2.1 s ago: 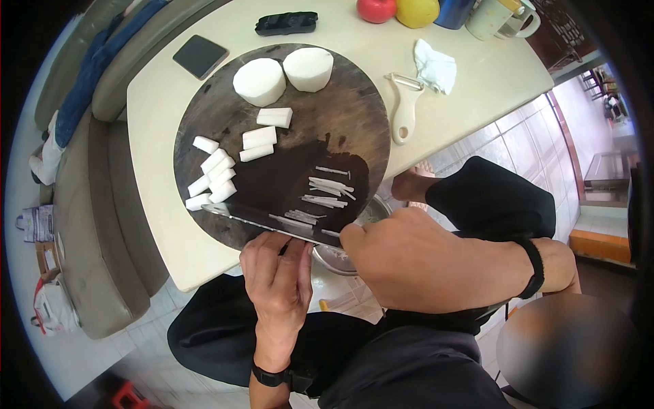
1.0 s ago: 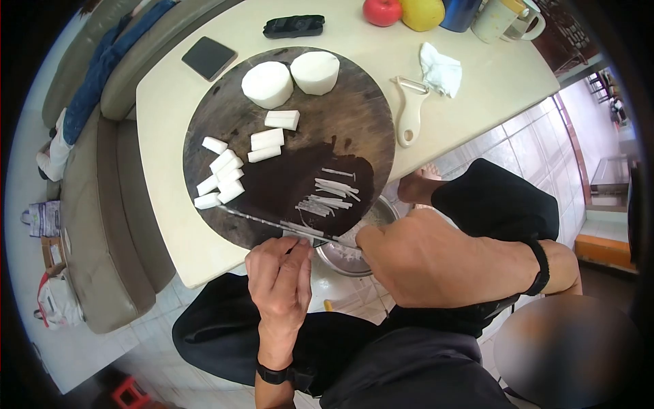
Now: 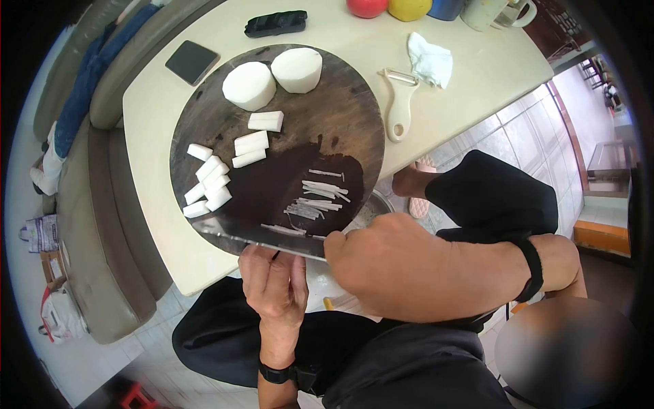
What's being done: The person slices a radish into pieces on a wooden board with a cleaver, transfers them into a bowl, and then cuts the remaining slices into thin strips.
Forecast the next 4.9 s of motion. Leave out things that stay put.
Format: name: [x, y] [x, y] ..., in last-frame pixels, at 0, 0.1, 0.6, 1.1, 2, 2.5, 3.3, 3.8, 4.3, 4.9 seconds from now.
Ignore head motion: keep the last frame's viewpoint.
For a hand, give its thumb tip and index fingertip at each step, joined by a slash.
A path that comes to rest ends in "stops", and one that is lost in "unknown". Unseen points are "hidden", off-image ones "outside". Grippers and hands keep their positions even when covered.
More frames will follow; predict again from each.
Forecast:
steel cleaver: [281, 240] [283, 232] [277, 246] [288, 249] [278, 248] [290, 247] [299, 217] [321, 190] [377, 153] [380, 190]
left hand: [297, 253]/[292, 246] [298, 254]/[294, 246] [297, 257]/[292, 249] [298, 259]/[293, 250] [297, 261]/[291, 252] [297, 260]/[292, 251] [222, 239]/[255, 205] [258, 235]/[282, 211] [248, 253]/[264, 226] [262, 268]/[277, 263]
right hand: [359, 280]/[353, 259] [365, 278]/[358, 264] [354, 286]/[351, 268] [372, 285]/[376, 278] [360, 283]/[353, 265] [378, 282]/[375, 271] [370, 258]/[388, 273] [388, 238]/[401, 255] [437, 191]/[440, 206] [438, 216]/[442, 231]

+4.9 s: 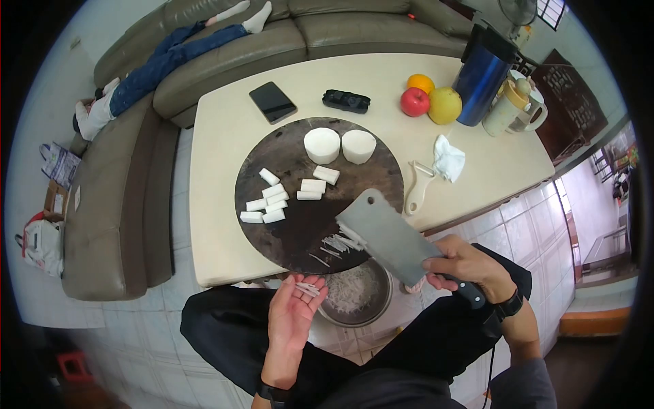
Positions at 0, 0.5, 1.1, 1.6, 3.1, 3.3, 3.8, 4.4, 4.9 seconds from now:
steel cleaver: [393, 240] [362, 293] [374, 302] [382, 297] [417, 262] [435, 242] [445, 207] [435, 117] [409, 133]
bunch of thin radish strips: [340, 243] [316, 291] [333, 304] [339, 305] hidden hidden hidden hidden hidden
left hand: [289, 279]/[301, 279] [290, 277]/[304, 267] [330, 293]/[329, 283] [335, 289]/[336, 278] [328, 278]/[331, 273] [340, 280]/[339, 274] [364, 290]/[366, 280] [384, 264]/[378, 256] [321, 200]/[316, 185]
right hand: [429, 264]/[430, 275] [397, 309]/[411, 319] [407, 324]/[416, 325] [418, 322]/[421, 321] [441, 300]/[438, 303] [446, 290]/[441, 295] [456, 258]/[451, 265] [454, 171]/[452, 187] [431, 177]/[426, 189]

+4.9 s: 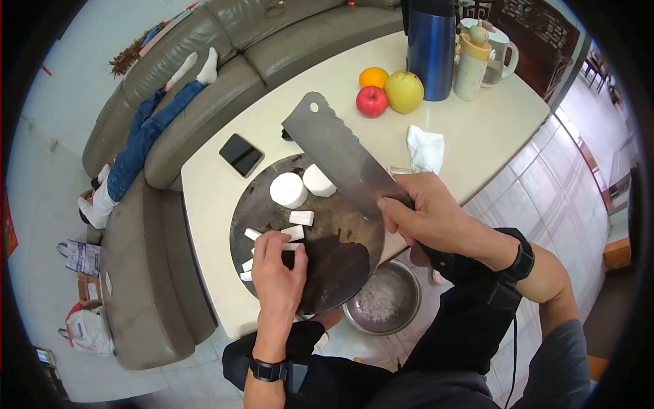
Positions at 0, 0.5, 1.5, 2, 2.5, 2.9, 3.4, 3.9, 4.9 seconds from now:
steel cleaver: [347, 164] [329, 262] [333, 286] [335, 276] [340, 290] [327, 281] [343, 290] [329, 284] [330, 286]
small white radish block: [291, 246] [323, 284] stops
left hand: [298, 248]/[288, 237] [331, 296]/[327, 287] [321, 307]/[323, 294] [322, 303]/[327, 294] [331, 309]/[327, 301] [326, 304]/[326, 293] [328, 311]/[326, 303] [325, 305]/[324, 298] [321, 309]/[322, 298]
right hand: [383, 204]/[386, 214] [383, 284]/[393, 277] [393, 304]/[393, 288] [398, 294]/[402, 283] [407, 300]/[409, 288] [389, 302]/[388, 288] [408, 301]/[410, 287] [392, 304]/[393, 295] [387, 307]/[388, 294]

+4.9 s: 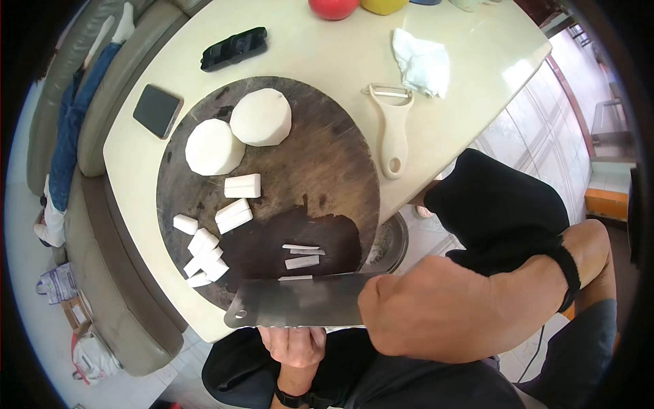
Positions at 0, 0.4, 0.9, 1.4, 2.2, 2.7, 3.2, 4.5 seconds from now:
steel cleaver: [309, 302] [315, 305] [315, 307] [311, 311] [304, 291] [319, 309] stops
right hand: [400, 322]/[401, 307] [419, 321]/[425, 309] [416, 321]/[415, 307] [413, 323]/[415, 313] [398, 313]/[392, 292] [412, 321]/[414, 306] [417, 323]/[422, 306] [416, 319]/[422, 307]

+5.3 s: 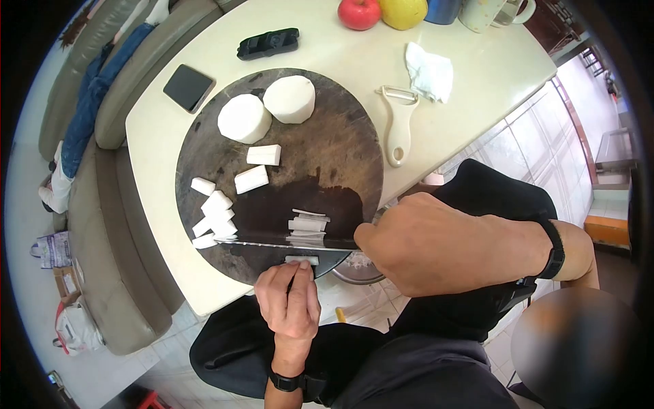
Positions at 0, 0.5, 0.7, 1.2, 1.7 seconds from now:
steel cleaver: [301, 242] [322, 280] [321, 280] [302, 268] [302, 279]
left hand: [306, 272]/[304, 264] [309, 286]/[306, 269] [311, 289]/[306, 273] [310, 281]/[305, 270] [308, 287]/[306, 273]
right hand: [394, 262]/[390, 254] [408, 293]/[412, 282] [408, 294]/[412, 282] [387, 290]/[387, 282] [388, 303]/[382, 286]

